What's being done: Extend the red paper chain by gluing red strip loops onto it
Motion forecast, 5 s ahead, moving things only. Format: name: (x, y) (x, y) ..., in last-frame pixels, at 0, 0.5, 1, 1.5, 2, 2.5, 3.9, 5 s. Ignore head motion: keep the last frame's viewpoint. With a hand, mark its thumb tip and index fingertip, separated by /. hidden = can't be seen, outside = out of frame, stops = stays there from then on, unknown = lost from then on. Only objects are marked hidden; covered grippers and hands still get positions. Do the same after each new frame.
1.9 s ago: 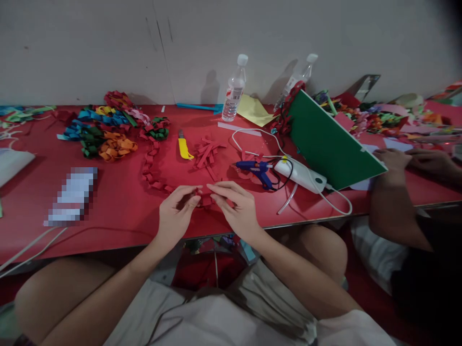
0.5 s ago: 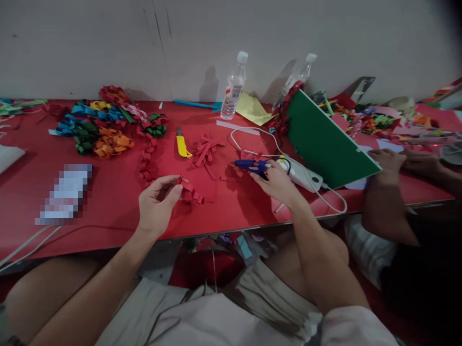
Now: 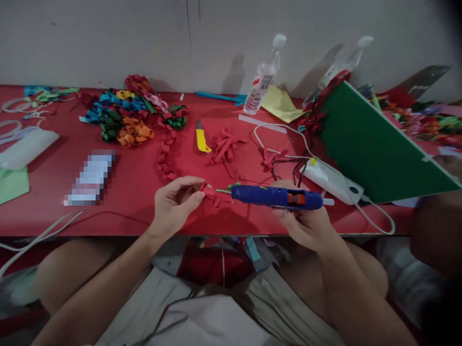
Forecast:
blue hot glue gun: (278, 198) (272, 204) (271, 204) (272, 207) (272, 206) (278, 205) (278, 172) (278, 172)
red paper strip: (208, 189) (213, 196) (213, 196) (213, 196) (213, 196) (214, 196) (220, 198) (223, 197)
left hand: (204, 192)/(200, 183) (213, 201)/(212, 191) (212, 201)/(212, 191) (212, 203)/(212, 191) (212, 203)/(212, 191) (212, 202)/(212, 190) (213, 199)/(210, 193) (218, 201)/(215, 195)
right hand: (268, 209)/(264, 203) (264, 214)/(263, 210) (265, 215)/(263, 209) (264, 216)/(263, 209) (266, 216)/(264, 208) (270, 216)/(267, 206) (233, 212)/(237, 191) (226, 199)/(221, 192)

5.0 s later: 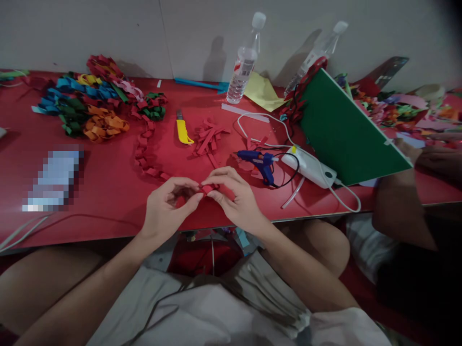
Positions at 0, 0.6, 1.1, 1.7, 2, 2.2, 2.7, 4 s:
red paper strip: (206, 189) (204, 188) (208, 193) (208, 197) (209, 195) (209, 197) (202, 212) (191, 184)
left hand: (201, 194)/(197, 188) (205, 196)/(201, 180) (207, 199)/(212, 188) (206, 202)/(213, 189) (205, 201)/(212, 189) (204, 201)/(212, 189) (205, 202)/(208, 180) (192, 189)/(198, 177)
right hand: (208, 191)/(203, 185) (207, 191)/(209, 192) (203, 199)/(210, 204) (202, 201)/(214, 206) (200, 203)/(212, 206) (199, 202)/(214, 207) (195, 216)/(209, 222) (235, 180)/(225, 172)

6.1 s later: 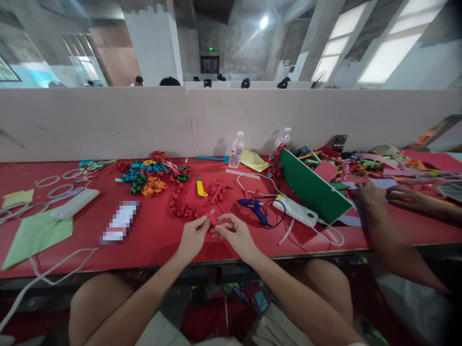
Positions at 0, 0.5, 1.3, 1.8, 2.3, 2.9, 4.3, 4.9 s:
red paper strip: (212, 219) (208, 219) (217, 228) (216, 223) (215, 237) (217, 225) stops
left hand: (211, 221)/(216, 216) (204, 219)/(209, 220) (211, 229)/(216, 234) (213, 220)/(217, 217) (221, 237)/(221, 247) (207, 222)/(210, 217) (211, 223)/(212, 221) (211, 221)/(209, 216)
right hand: (216, 227)/(218, 219) (219, 225)/(219, 225) (225, 222)/(222, 223) (216, 228)/(216, 227) (223, 238)/(215, 237) (229, 218)/(229, 218) (224, 219)/(219, 214) (222, 224)/(218, 224)

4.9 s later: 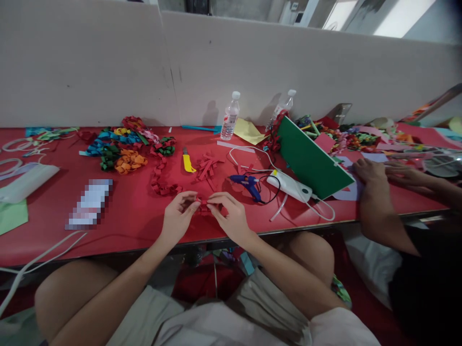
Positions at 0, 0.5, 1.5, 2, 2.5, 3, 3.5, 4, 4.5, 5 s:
blue hot glue gun: (248, 183) (248, 183) (241, 189) (227, 200) stops
red paper strip: (204, 205) (204, 202) (195, 197) (195, 198) (195, 197) (197, 198) stops
left hand: (199, 201)/(197, 195) (202, 204)/(201, 198) (191, 197)/(189, 191) (193, 200)/(192, 193) (193, 200)/(192, 193) (193, 201)/(192, 193) (195, 202)/(193, 193) stops
right hand: (211, 205)/(207, 204) (209, 207)/(206, 207) (240, 197)/(236, 197) (231, 207)/(233, 210) (231, 207)/(234, 210) (231, 207)/(234, 210) stops

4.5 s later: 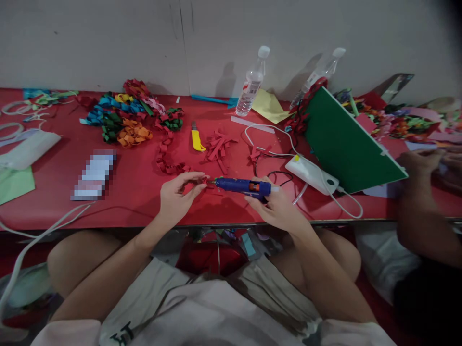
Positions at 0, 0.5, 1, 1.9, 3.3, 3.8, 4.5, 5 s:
blue hot glue gun: (243, 186) (242, 187) (265, 171) (259, 169) stops
red paper strip: (208, 182) (209, 183) (208, 181) (210, 184) (211, 185) (212, 184) (219, 191) (218, 195)
left hand: (205, 186)/(202, 175) (206, 186)/(204, 177) (204, 183)/(202, 177) (202, 185)/(203, 178) (212, 190)/(205, 182) (210, 189)/(206, 184) (214, 196)/(218, 188) (214, 198)/(220, 190)
right hand: (245, 197)/(249, 199) (245, 198)/(246, 198) (264, 181)/(260, 180) (220, 196)/(223, 180) (215, 188)/(214, 186) (215, 189)/(215, 189) (215, 191)/(221, 197) (213, 196)/(223, 200)

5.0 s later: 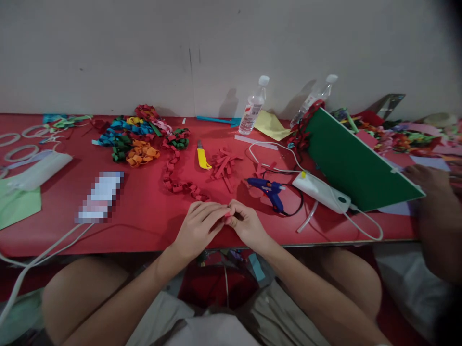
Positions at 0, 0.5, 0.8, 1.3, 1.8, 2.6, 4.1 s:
red paper strip: (227, 217) (227, 222) (210, 206) (198, 207) (206, 208) (218, 209) hidden
red paper strip: hidden hidden hidden (230, 197) (230, 200) (256, 202) (223, 216)
left hand: (224, 220)/(230, 211) (223, 224)/(231, 215) (210, 203)/(210, 191) (196, 192)/(202, 189) (203, 192)/(201, 195) (223, 214)/(220, 203) (219, 219)/(224, 217)
right hand: (224, 218)/(232, 222) (222, 222)/(233, 226) (229, 209)/(223, 198) (236, 208)/(228, 201) (232, 210)/(225, 202) (264, 198)/(274, 201) (226, 224)/(223, 222)

